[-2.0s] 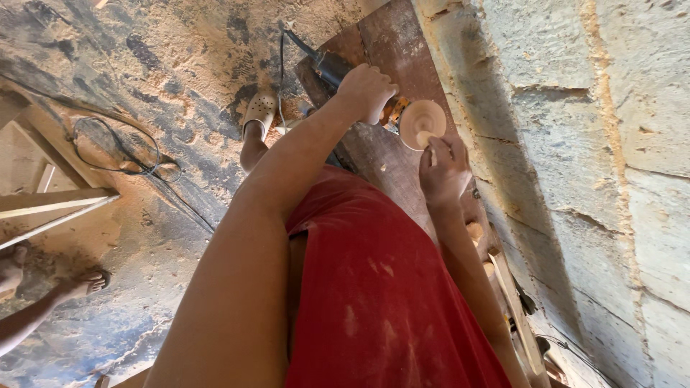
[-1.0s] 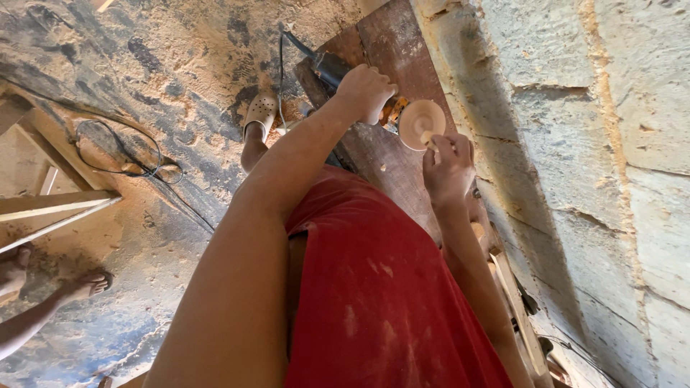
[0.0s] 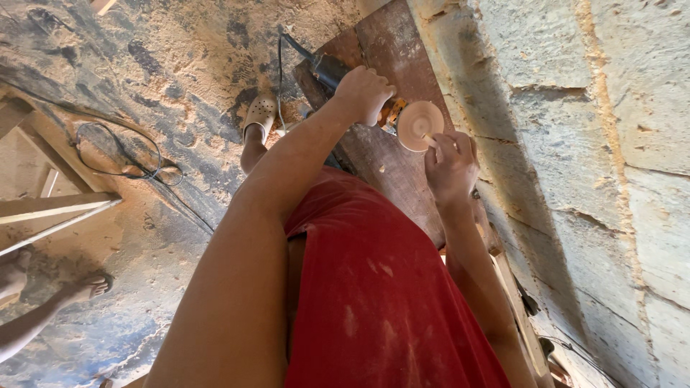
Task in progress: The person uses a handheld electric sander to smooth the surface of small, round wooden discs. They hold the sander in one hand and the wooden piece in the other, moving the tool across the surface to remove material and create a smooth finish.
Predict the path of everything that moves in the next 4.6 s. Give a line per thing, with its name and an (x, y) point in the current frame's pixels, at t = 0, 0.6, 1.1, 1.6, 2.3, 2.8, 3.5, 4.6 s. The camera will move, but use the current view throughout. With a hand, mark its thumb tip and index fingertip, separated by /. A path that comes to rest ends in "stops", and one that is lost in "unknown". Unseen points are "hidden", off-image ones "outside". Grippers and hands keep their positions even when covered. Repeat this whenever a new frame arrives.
small round wooden disc: (430, 141) (413, 145) (433, 143) (412, 146) (429, 141) (419, 146) (436, 139) (436, 148)
right hand: (433, 146)/(434, 139) (413, 153)/(416, 149) (437, 148)/(437, 143) (413, 152)/(416, 147) (430, 144)/(431, 138) (420, 152)/(421, 145) (435, 140)/(442, 132) (435, 149)/(438, 144)

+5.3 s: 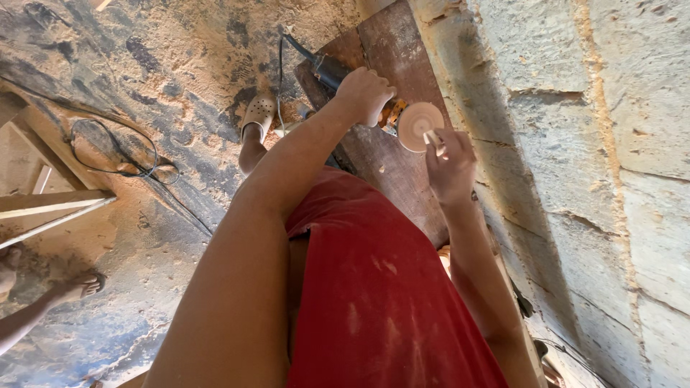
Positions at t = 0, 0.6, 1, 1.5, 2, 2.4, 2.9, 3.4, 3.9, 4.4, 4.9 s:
small round wooden disc: (432, 139) (426, 143) (438, 153) (432, 145) (424, 145) (438, 153) (436, 150) (420, 148) (430, 162) (432, 159) (426, 139)
right hand: (431, 138)/(433, 133) (426, 150)/(428, 139) (442, 154)/(443, 149) (434, 147)/(442, 136) (426, 150)/(426, 145) (439, 158)/(444, 151) (441, 158)/(447, 148) (422, 151)/(423, 145) (437, 160)/(437, 155) (434, 159)/(436, 148) (426, 142)/(426, 132)

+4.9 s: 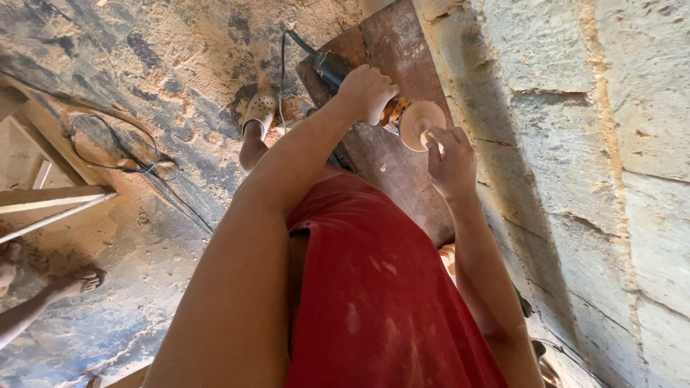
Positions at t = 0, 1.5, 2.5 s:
right hand: (429, 141)/(429, 131) (431, 141)/(428, 132) (434, 155)/(431, 128)

